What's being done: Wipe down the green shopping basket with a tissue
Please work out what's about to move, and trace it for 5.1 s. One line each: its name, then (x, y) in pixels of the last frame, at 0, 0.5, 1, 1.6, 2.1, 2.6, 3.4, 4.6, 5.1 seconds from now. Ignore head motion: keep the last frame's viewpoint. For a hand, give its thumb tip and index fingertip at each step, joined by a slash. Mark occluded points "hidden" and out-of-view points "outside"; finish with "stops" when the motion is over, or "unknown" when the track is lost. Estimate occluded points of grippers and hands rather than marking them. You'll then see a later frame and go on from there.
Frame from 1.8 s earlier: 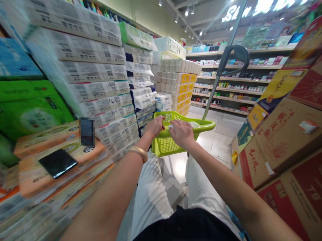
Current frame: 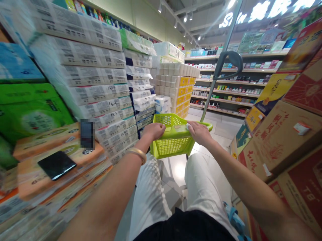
green shopping basket cart with pole: (174, 137) (173, 139) (173, 136) (173, 136) (168, 136) (168, 137) stops
white tissue: (188, 127) (168, 130) (188, 124) (200, 128) (178, 134) (174, 139) (183, 126) (186, 103) (186, 91)
left hand: (164, 126)/(163, 132) (164, 126)/(162, 132) (162, 127)/(161, 133) (158, 126)/(158, 129) (155, 123)/(156, 118) (165, 128)/(161, 133) (167, 131)/(164, 136) (183, 109)/(184, 98) (179, 101)/(181, 81)
right hand: (188, 126)/(186, 122) (168, 132)/(165, 126) (187, 122)/(187, 128) (202, 128)/(198, 126) (178, 136)/(178, 130) (175, 143)/(171, 134) (189, 120)/(183, 118) (185, 102)/(184, 102) (185, 89)/(183, 88)

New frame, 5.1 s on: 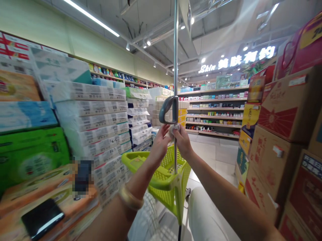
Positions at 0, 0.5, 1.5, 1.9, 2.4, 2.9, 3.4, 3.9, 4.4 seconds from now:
green shopping basket cart with pole: (164, 174) (165, 175) (165, 177) (164, 175) (162, 173) (169, 170) (178, 171) (182, 170) (181, 170)
white tissue: (174, 130) (174, 96) (172, 106) (170, 131) (167, 153) (162, 158) (169, 169) (174, 167) (166, 171)
left hand: (170, 139)/(170, 123) (166, 131)/(167, 115) (161, 123)/(165, 117) (158, 120)/(161, 117) (153, 118)/(155, 118) (144, 117)/(146, 118) (142, 125)/(142, 121) (162, 168)/(162, 162) (164, 172)/(162, 173)
right hand: (173, 129)/(172, 128) (172, 100)/(169, 89) (173, 108)/(171, 99) (172, 126)/(168, 128) (166, 150)/(166, 153) (163, 159)/(161, 156) (172, 170)/(166, 165) (175, 166)/(172, 164) (167, 176)/(164, 167)

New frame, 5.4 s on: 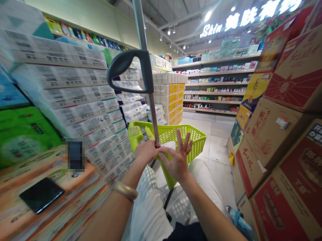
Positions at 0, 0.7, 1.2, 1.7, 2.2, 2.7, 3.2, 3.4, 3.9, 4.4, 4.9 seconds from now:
white tissue: (169, 147) (162, 147) (165, 145) (163, 148) (165, 147) (160, 147) (154, 149) (167, 147) (169, 148) (161, 150) (164, 153)
left hand: (161, 148)/(157, 148) (161, 148)/(156, 149) (156, 150)/(153, 150) (153, 149)/(151, 149) (147, 148)/(145, 151) (145, 146)/(143, 146) (145, 148)/(142, 150) (141, 144)/(139, 137) (155, 157)/(155, 153) (154, 157)/(153, 154) (157, 158)/(156, 155)
right hand: (162, 153)/(161, 148) (163, 151)/(159, 139) (168, 154)/(163, 145) (166, 153)/(163, 148) (168, 151)/(164, 148) (164, 152)/(159, 147) (159, 153)/(153, 148) (170, 152)/(166, 148) (173, 152)/(168, 148) (165, 154)/(160, 150) (165, 158)/(162, 152)

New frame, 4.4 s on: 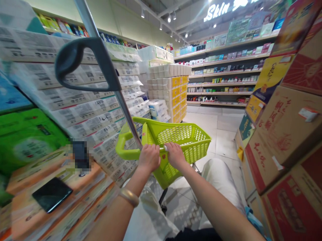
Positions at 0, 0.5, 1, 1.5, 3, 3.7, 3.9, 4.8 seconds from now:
white tissue: (166, 148) (168, 151) (168, 154) (186, 152) hidden (167, 150) stops
left hand: (158, 155)/(157, 152) (162, 157)/(160, 153) (165, 160)/(165, 151) (166, 162)/(165, 154) (165, 160)/(164, 151) stops
right hand: (169, 152)/(165, 147) (170, 157)/(166, 150) (168, 160)/(163, 154) (186, 154)/(183, 150) (166, 166)/(164, 167) (170, 154)/(165, 148) (174, 154)/(168, 148) (173, 154)/(168, 149)

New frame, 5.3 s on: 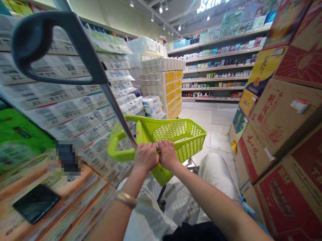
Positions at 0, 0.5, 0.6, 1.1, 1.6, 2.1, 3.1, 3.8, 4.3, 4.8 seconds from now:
green shopping basket cart with pole: (167, 143) (165, 143) (165, 143) (165, 143) (164, 143) (164, 141) (164, 137) (160, 139) (163, 142) (164, 144)
white tissue: (157, 145) (163, 143) (153, 145) (165, 143) (166, 145) (150, 146) (151, 149) (152, 147) (151, 146) (166, 147)
left hand: (155, 154)/(155, 151) (149, 150)/(148, 150) (149, 150)/(148, 150) (150, 148)/(148, 149) (147, 148)/(145, 149) (146, 147)/(145, 149) (146, 150)/(146, 150) stops
right hand: (160, 152)/(157, 145) (164, 149)/(163, 144) (153, 150)/(153, 146) (167, 149)/(164, 143) (170, 150)/(165, 143) (152, 153)/(150, 145) (156, 156)/(150, 146) (155, 153)/(152, 145) (155, 156)/(151, 145) (171, 153)/(165, 146)

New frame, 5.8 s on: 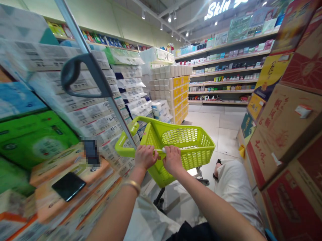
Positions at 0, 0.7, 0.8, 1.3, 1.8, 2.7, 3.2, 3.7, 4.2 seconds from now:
white tissue: (165, 150) (161, 150) (160, 150) (168, 150) (181, 149) (176, 151) (198, 153) (178, 154) (187, 154)
left hand: (155, 150)/(153, 153) (158, 151)/(155, 153) (157, 152)/(155, 153) (162, 152)/(159, 154) (162, 151)/(161, 153) (168, 156)/(171, 147) (173, 165)/(173, 151) (169, 164)/(169, 153) (169, 164)/(168, 154)
right hand: (165, 156)/(164, 149) (163, 156)/(162, 149) (161, 157)/(159, 149) (169, 154)/(168, 150) (184, 155)/(181, 148) (177, 157)/(176, 149) (201, 158)/(197, 151) (182, 160)/(177, 153) (188, 159)/(186, 153)

